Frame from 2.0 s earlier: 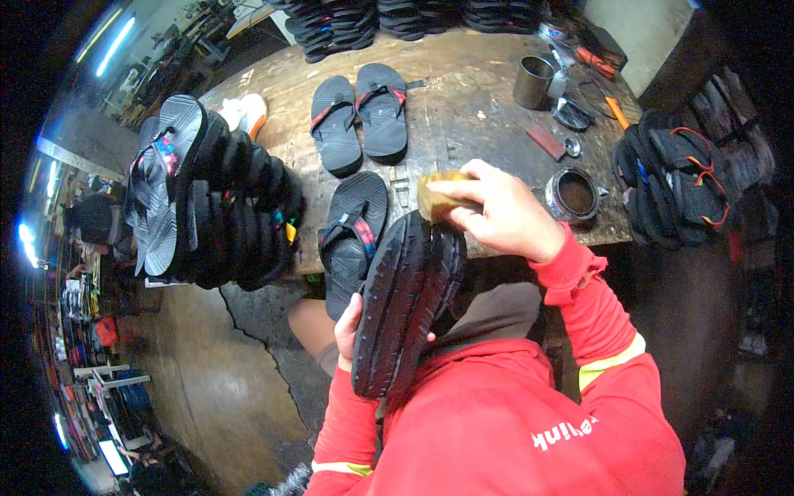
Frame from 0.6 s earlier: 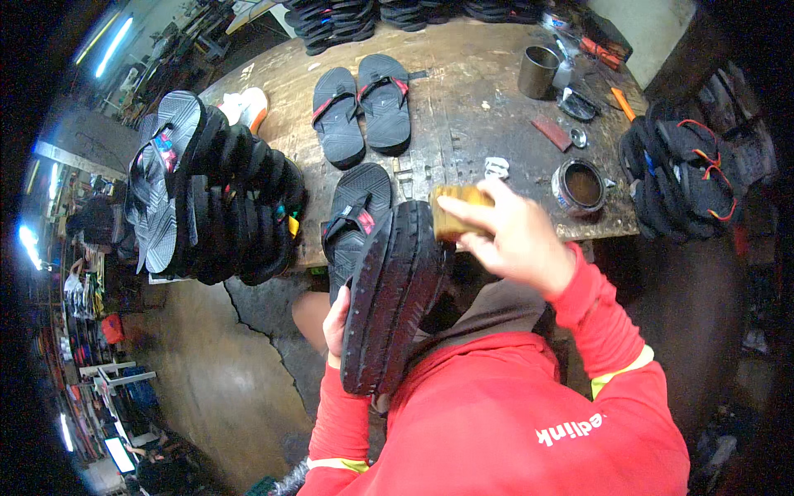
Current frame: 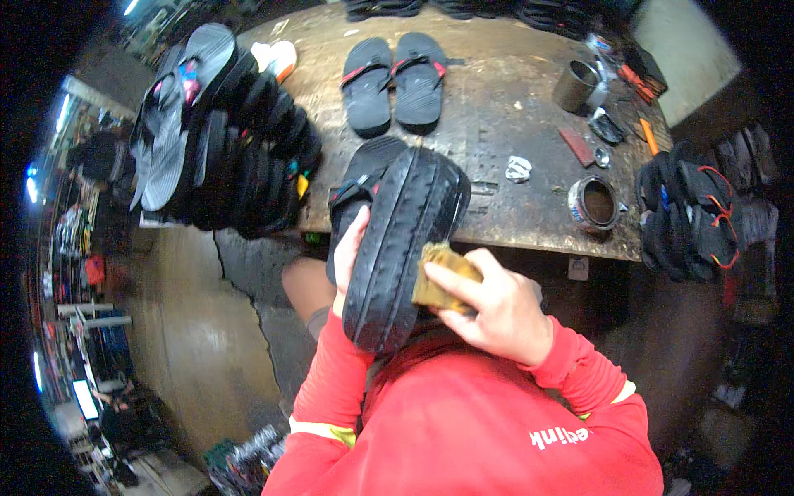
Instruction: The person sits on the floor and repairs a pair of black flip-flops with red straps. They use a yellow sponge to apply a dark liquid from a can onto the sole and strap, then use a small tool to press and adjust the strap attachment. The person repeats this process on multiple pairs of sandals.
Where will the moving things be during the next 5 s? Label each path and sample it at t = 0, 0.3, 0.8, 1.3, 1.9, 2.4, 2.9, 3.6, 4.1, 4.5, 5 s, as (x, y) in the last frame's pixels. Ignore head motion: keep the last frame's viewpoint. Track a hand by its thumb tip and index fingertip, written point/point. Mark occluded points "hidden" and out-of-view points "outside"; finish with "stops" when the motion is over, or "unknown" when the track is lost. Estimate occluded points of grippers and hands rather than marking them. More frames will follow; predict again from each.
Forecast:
black flip-flop with red patterned strap: (403, 248) (407, 240) (429, 231) (414, 274) (456, 223) (454, 237) (444, 242) (445, 245) (455, 192) (461, 200) (461, 200)
yellow sponge: (444, 279) (450, 262) (405, 343) (439, 262) (524, 128) stops
small red-handled snipping tool: (483, 187) (483, 187) (483, 187) (483, 187) (487, 171) (490, 161) (457, 209) (445, 217) (483, 140) (550, 286) (518, 251)
left hand: (363, 207)/(413, 198) (373, 194)/(415, 183) (399, 196)/(443, 189) (397, 224)/(440, 220) (478, 257)/(481, 232) (470, 272)/(477, 256) (475, 272)/(480, 258) (476, 273)/(481, 257) (490, 223)/(471, 198) (432, 265)/(432, 253) (437, 225)/(454, 204)
right hand: (445, 309)/(426, 266) (451, 293)/(440, 244) (429, 360)/(383, 338) (440, 291)/(421, 250) (520, 146)/(523, 103) (497, 180)/(488, 161) (466, 215)/(457, 201) (456, 223)/(449, 210) (481, 155)/(476, 137) (546, 288)/(545, 278) (509, 261)/(512, 248)

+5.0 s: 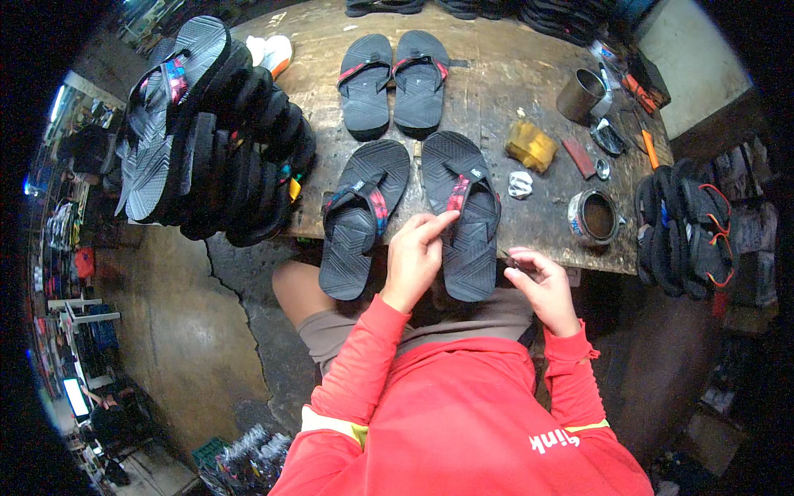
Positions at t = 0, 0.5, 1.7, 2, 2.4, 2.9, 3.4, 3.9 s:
small red-handled snipping tool: (516, 263) (511, 275) (478, 221) (478, 223) (466, 273) (463, 265) (468, 272) (469, 271)
left hand: (434, 235)/(453, 214) (425, 236)/(449, 211) (435, 246)/(435, 239) (425, 246)/(436, 226) (422, 227)/(453, 213) (424, 227)/(450, 213) (443, 240)/(439, 234) (444, 235)/(441, 233)
right hand: (507, 273)/(510, 259) (497, 285)/(505, 269) (465, 211)/(462, 211) (467, 208)/(464, 211) (467, 253)/(456, 261) (462, 239)/(454, 251) stops

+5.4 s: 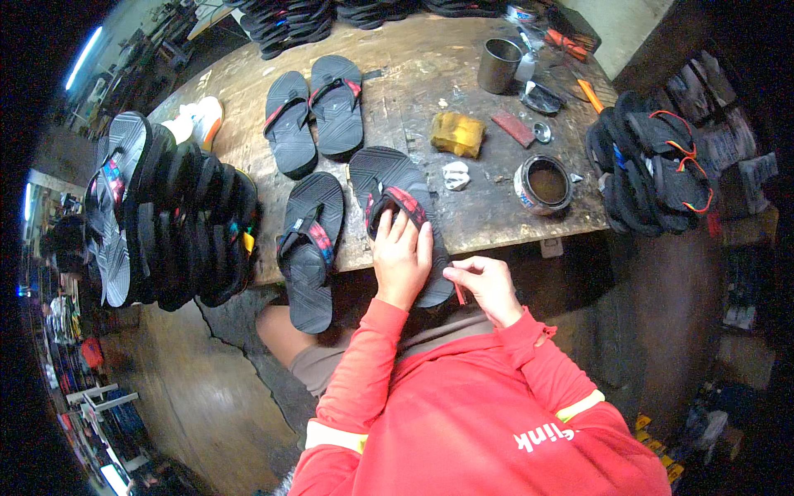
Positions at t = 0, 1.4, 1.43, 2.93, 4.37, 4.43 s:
black flip-flop with red and blue strap: (309, 248) (309, 248) (309, 248) (333, 286) (333, 283) (345, 305)
small red-handled snipping tool: (458, 288) (488, 313) (483, 318) (422, 338) (471, 272) (473, 275)
left hand: (427, 230)/(418, 219) (345, 256)/(331, 239) (330, 261)/(310, 246) (364, 298)/(309, 279) (371, 310)/(337, 253) (374, 332)/(350, 272)
right hand: (447, 273)/(446, 271) (478, 303)/(474, 295) (472, 308)/(468, 300) (404, 326)/(407, 324) (460, 271)/(461, 257) (460, 268)/(461, 255)

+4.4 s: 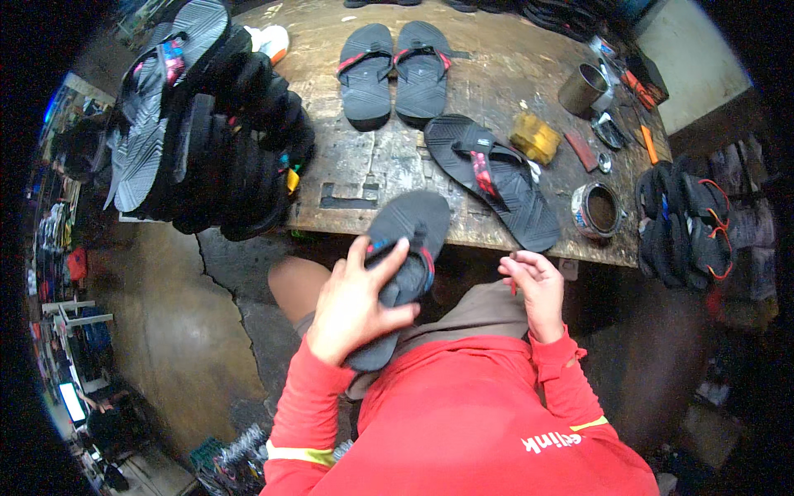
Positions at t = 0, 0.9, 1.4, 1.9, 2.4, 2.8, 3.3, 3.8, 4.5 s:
black flip-flop with red and blue strap: (397, 273) (399, 296) (394, 296) (395, 300) (384, 211) (391, 211) (389, 204) (372, 257) (385, 245)
yellow sponge: (535, 138) (535, 138) (535, 138) (535, 138) (535, 138) (535, 138) (535, 138) (588, 162) (630, 219)
small red-handled snipping tool: (512, 275) (479, 262) (486, 251) (479, 247) (570, 249) (554, 271) (567, 166) hidden hidden
left hand: (409, 308)/(401, 240) (401, 346)/(409, 276) (396, 346)/(407, 278) (394, 347)/(409, 279) (392, 263)/(396, 213) (399, 253)/(407, 216) (392, 252)/(387, 210) (325, 259)/(369, 231) (347, 243)/(383, 224)
right hand: (503, 266)/(505, 254) (471, 256)/(470, 255) (474, 252)/(478, 252) (465, 248)/(470, 247) (568, 230)/(568, 223) (550, 249)/(550, 244) (545, 174)/(558, 153) (599, 157)/(582, 156) (627, 227)/(636, 207)

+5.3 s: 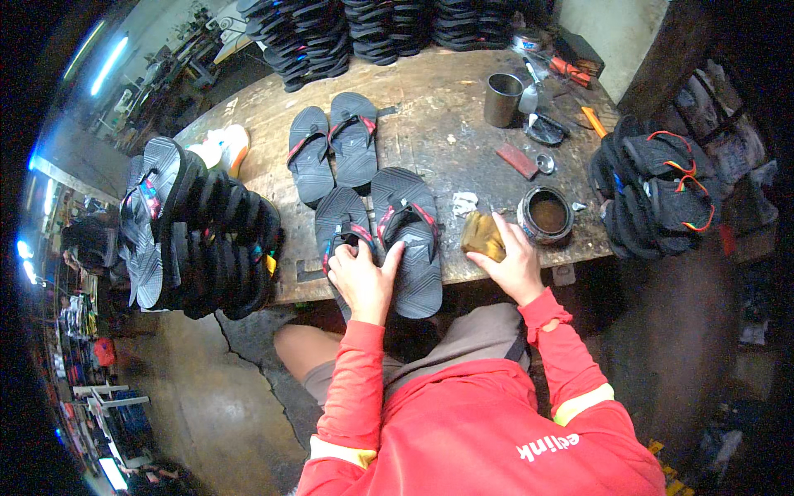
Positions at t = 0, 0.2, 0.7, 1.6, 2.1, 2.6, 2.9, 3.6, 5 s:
black flip-flop with red patterned strap: (409, 239) (409, 239) (409, 239) (429, 218) (733, 179) (686, 178) (688, 166) stops
black flip-flop with red and blue strap: (344, 242) (344, 243) (347, 246) (376, 184) (682, 183) (649, 193) (681, 204) (669, 178) (669, 178)
black flip-flop with red strap: (310, 154) (310, 154) (310, 154) (310, 154) (310, 154) (310, 154) (310, 154) (300, 146) (348, 245)
black flip-flop with red strap: (354, 139) (354, 139) (354, 139) (354, 139) (354, 139) (354, 139) (354, 139) (344, 148) (373, 222)
yellow sponge: (484, 236) (481, 237) (483, 236) (467, 232) (458, 230) (452, 226) (448, 224) (468, 231) (570, 208)
left hand: (399, 248)/(365, 241) (392, 248)/(366, 242) (393, 255)/(361, 248) (386, 225)/(387, 198) (703, 151)/(718, 151) (656, 154)/(671, 149) (672, 206)/(681, 175) (323, 150)/(301, 157) (375, 274)/(358, 247)
right hand: (474, 254)/(498, 213) (470, 256)/(496, 215) (472, 257)/(496, 212) (451, 250)/(472, 214) (446, 254)/(475, 212) (446, 258)/(463, 228) (459, 245)/(454, 226) (454, 252)/(483, 213) (571, 224)/(569, 203)

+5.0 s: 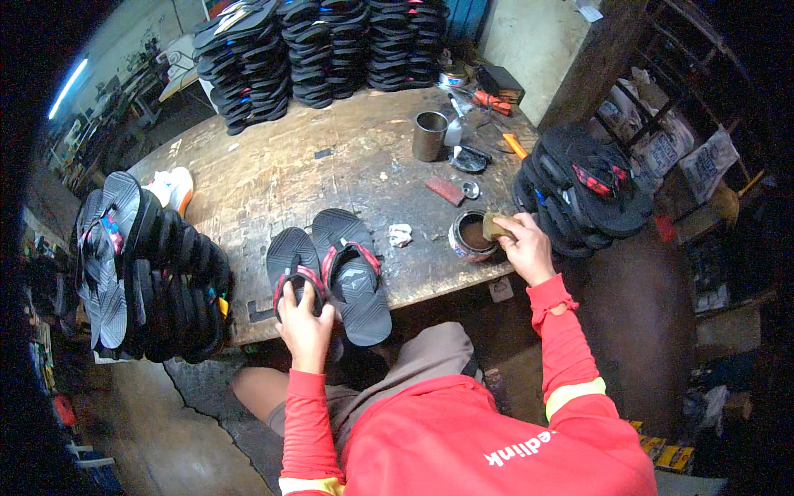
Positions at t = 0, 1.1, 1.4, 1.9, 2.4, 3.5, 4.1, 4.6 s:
black flip-flop with red strap: (295, 283) (315, 320) (332, 331) (318, 315) (318, 330) (333, 332) (326, 319) (281, 293)
yellow sponge: (498, 226) (336, 313) (364, 253) (354, 291) (365, 292) (338, 294) (334, 404) (504, 224)
left hand: (323, 309)/(305, 285) (282, 319)/(310, 294) (296, 327)/(332, 305) (278, 314)/(311, 289) (282, 327)/(315, 303) (297, 324)/(323, 294) (295, 338)/(309, 314) (369, 310)/(361, 286)
right hand: (500, 240)/(497, 222) (357, 337)/(326, 303) (370, 277)/(354, 253) (374, 320)/(346, 289) (379, 309)/(353, 277) (357, 322)/(326, 284) (353, 406)/(318, 377) (504, 241)/(501, 216)

